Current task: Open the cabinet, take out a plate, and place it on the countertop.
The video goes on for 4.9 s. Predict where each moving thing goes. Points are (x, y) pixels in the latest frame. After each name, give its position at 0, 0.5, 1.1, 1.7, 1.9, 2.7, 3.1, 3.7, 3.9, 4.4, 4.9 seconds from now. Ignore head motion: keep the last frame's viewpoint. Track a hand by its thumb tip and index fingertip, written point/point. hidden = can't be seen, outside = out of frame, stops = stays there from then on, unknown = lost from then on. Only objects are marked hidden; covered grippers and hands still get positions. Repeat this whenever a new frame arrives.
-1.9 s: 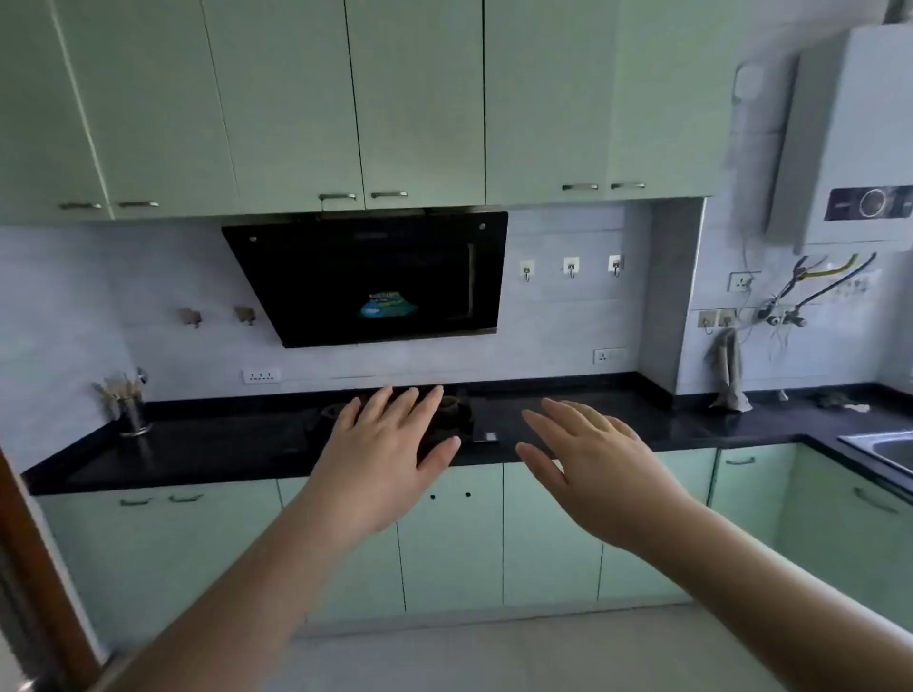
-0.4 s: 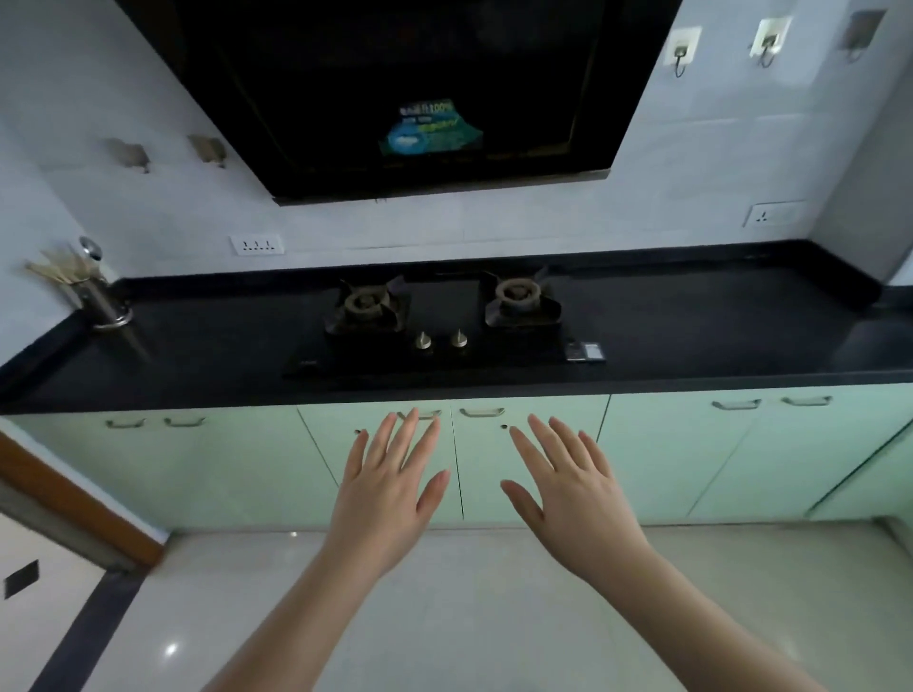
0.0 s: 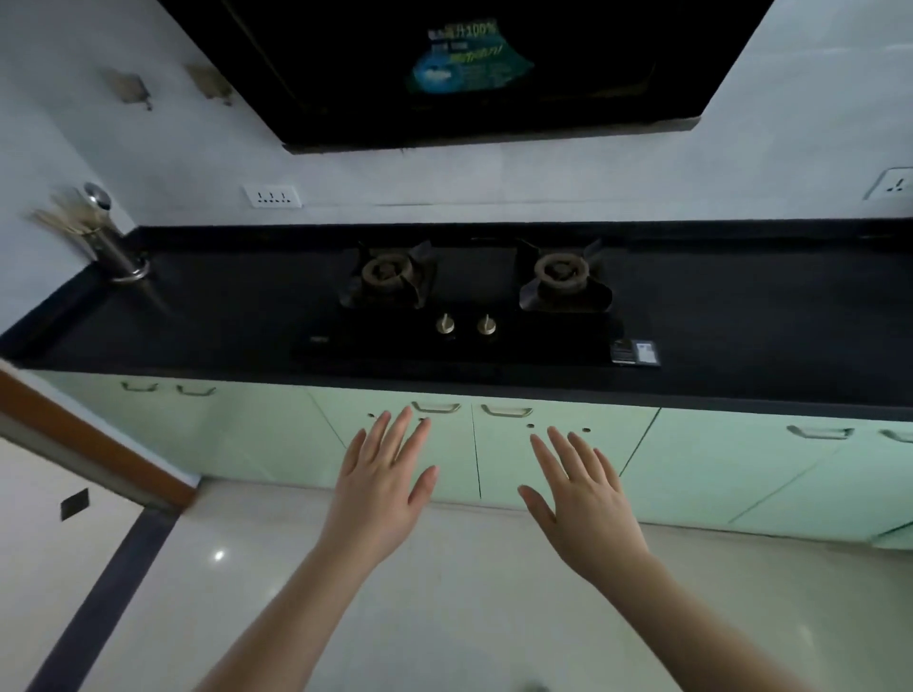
light green cabinet door: (402, 448) (402, 448) (402, 448) (407, 456) (402, 456) (363, 481) (359, 479) (349, 478) (343, 484) (305, 489) (304, 467)
light green cabinet door: (553, 459) (553, 459) (553, 459) (568, 454) (566, 457) (591, 498) (616, 515) (662, 518) stops
left hand: (432, 464)/(422, 426) (416, 438)/(413, 430) (446, 422)/(441, 402) (437, 436)/(436, 424) (433, 451)/(428, 444) (378, 511)/(360, 519) (391, 531)/(378, 536) (369, 549)/(363, 531) (340, 567)/(329, 549) (243, 571)/(241, 545) (272, 537)/(272, 513)
right hand: (524, 482)/(540, 442) (454, 432)/(480, 427) (468, 427)/(485, 400) (477, 428)/(489, 411) (472, 458)/(489, 439) (520, 521)/(563, 497) (577, 581)/(590, 558) (558, 563)/(574, 548) (492, 534)/(505, 511) (367, 512)/(387, 481) (359, 491)/(380, 462)

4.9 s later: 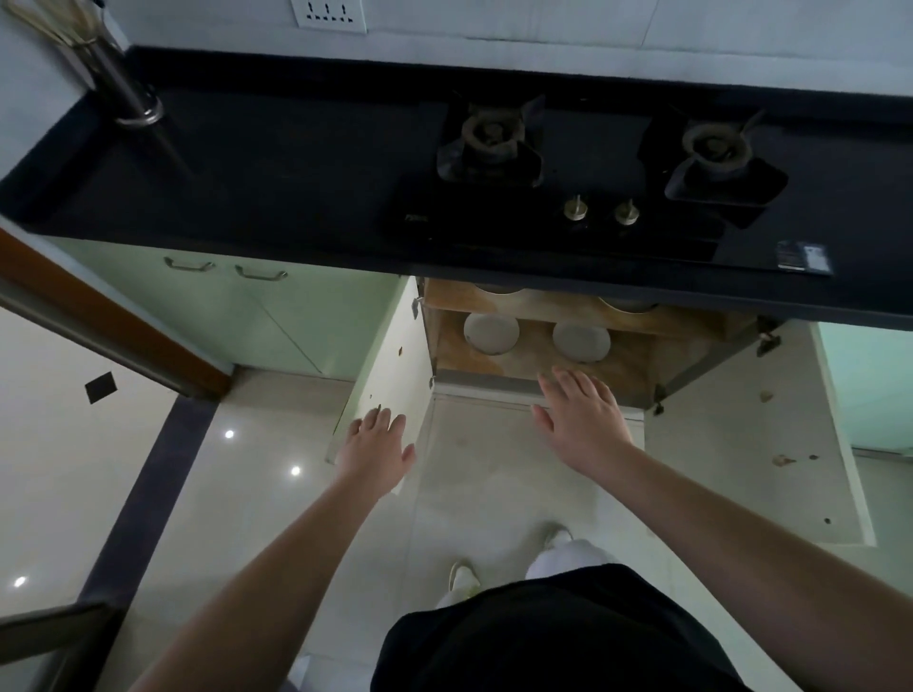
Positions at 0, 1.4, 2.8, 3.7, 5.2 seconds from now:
large white "Life" plate: (496, 287) (496, 287) (499, 277) (506, 305) (549, 395)
left hand: (411, 443)/(400, 417) (491, 331)/(477, 314) (476, 298)/(469, 300) (460, 292)/(468, 287) (450, 398)/(453, 366)
right hand: (535, 403)/(544, 370) (517, 327)/(522, 309) (527, 279)/(529, 277) (542, 306)/(538, 297) (636, 386)/(609, 375)

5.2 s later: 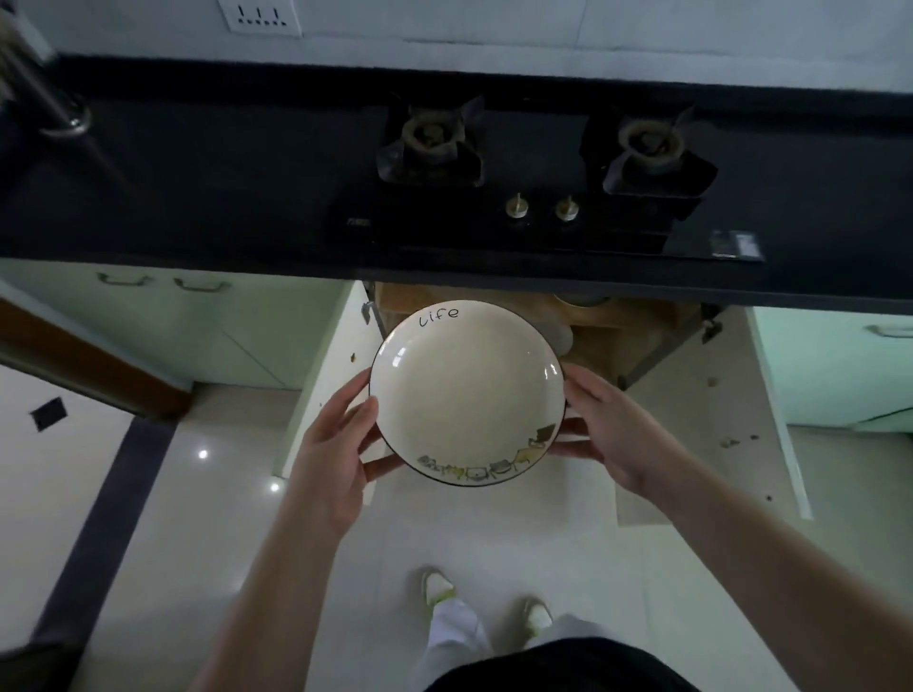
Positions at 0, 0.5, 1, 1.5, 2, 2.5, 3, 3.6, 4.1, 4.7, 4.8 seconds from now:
large white "Life" plate: (466, 392) (479, 453) (276, 506) outside outside outside outside outside (29, 172) (70, 175) (72, 174)
left hand: (375, 402)/(378, 368) (360, 489)/(360, 446) (71, 591)/(105, 553) outside outside outside outside outside outside outside/(6, 142) outside/(10, 138)
right hand: (562, 379)/(537, 368) (600, 404)/(575, 394) (407, 427)/(377, 417) (120, 431)/(71, 430) outside outside outside (25, 122)/(45, 151) (63, 144)/(75, 157) (101, 152)/(111, 171) (101, 153)/(106, 169)

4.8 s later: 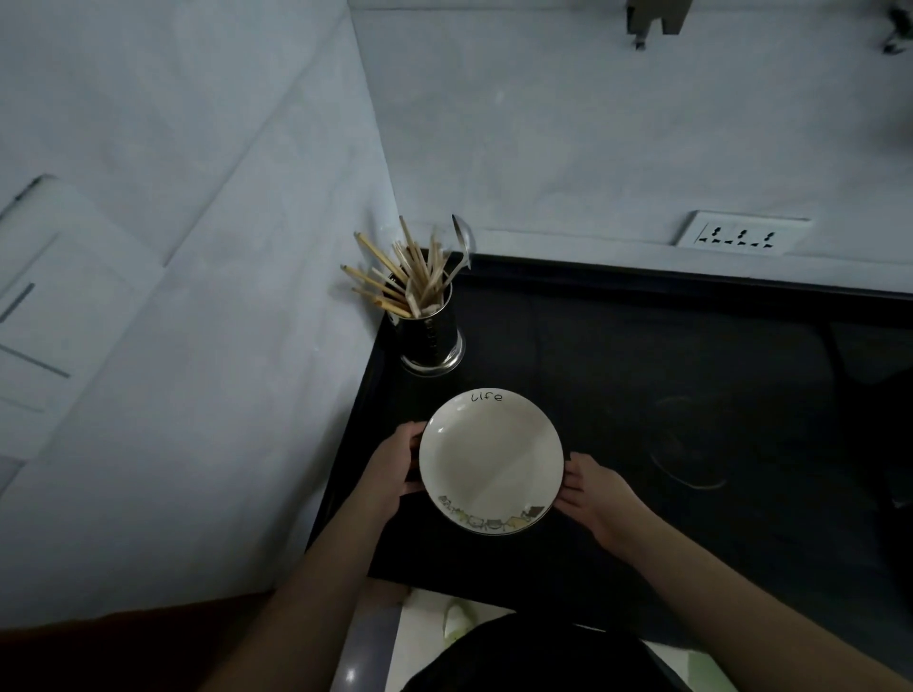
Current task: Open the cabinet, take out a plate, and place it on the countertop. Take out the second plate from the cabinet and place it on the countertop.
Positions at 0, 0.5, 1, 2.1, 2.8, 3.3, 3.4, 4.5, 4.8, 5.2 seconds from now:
large white "Life" plate: (491, 461) (487, 452) (486, 451) (485, 440) (485, 440) (485, 440) (485, 440) hidden hidden hidden
left hand: (422, 425)/(435, 426) (423, 419)/(433, 419) (398, 444)/(419, 445) (449, 491)/(440, 444) outside/(589, 590) outside outside unknown
right hand: (567, 461)/(551, 467) (559, 446)/(545, 450) (564, 452)/(553, 443) (573, 492)/(580, 453) outside outside unknown

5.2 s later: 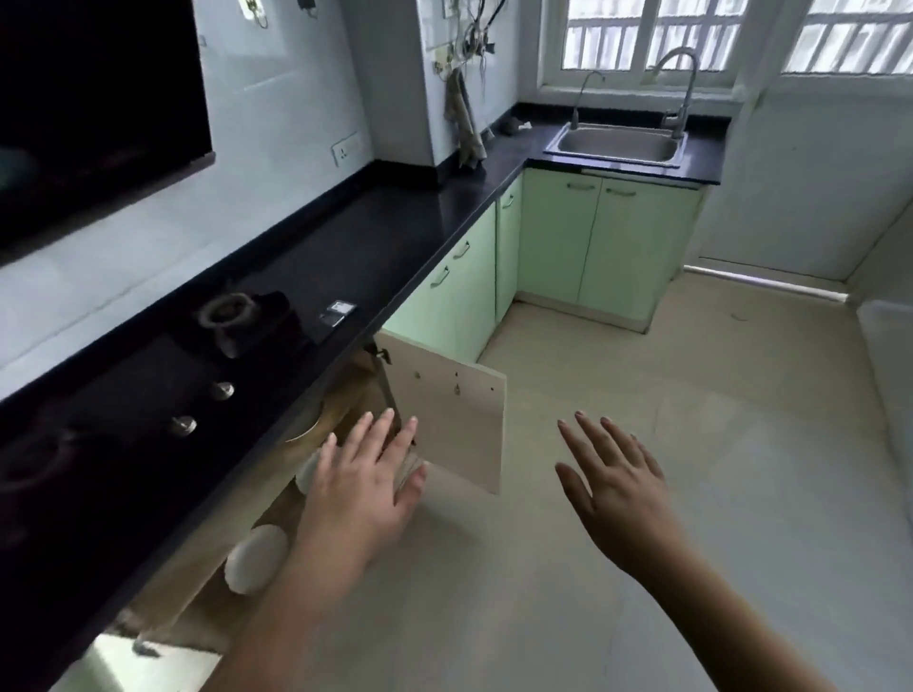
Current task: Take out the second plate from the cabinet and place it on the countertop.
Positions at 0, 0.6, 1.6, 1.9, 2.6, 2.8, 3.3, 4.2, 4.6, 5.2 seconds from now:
large white "Life" plate: (302, 425) (302, 425) (302, 425) (302, 425) (302, 425) (302, 425) (302, 425) (297, 421) (298, 427) (311, 449)
left hand: (420, 462)/(409, 406) (235, 455)/(220, 430) (292, 424)/(265, 419) (317, 463)/(298, 462) (311, 469)/(290, 466) (310, 467)/(290, 462) (308, 467)/(288, 460) (276, 441)/(260, 444) (279, 449)/(269, 448) (289, 476)/(272, 468)
right hand: (564, 464)/(562, 417) (342, 396)/(338, 366) (318, 384)/(302, 364) (329, 426)/(315, 410) (337, 446)/(326, 434) (335, 442)/(325, 430) (328, 435)/(318, 421) (319, 432)/(307, 425) (336, 396)/(332, 396) (336, 413)/(328, 416)

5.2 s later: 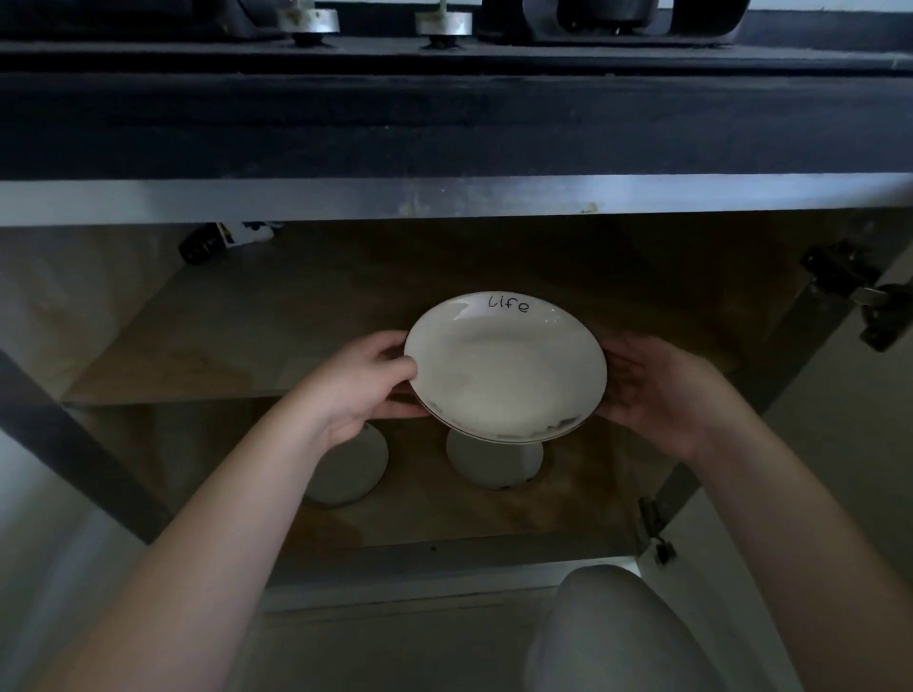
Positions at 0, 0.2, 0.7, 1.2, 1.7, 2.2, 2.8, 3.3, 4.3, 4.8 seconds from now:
large white "Life" plate: (505, 367) (493, 383) (436, 388) (250, 465) hidden hidden hidden hidden hidden hidden
left hand: (424, 372)/(419, 337) (409, 395)/(407, 355) (320, 428)/(321, 369) outside unknown
right hand: (618, 345)/(594, 342) (603, 367)/(581, 356) (558, 366)/(537, 354) (597, 400)/(539, 359) unknown

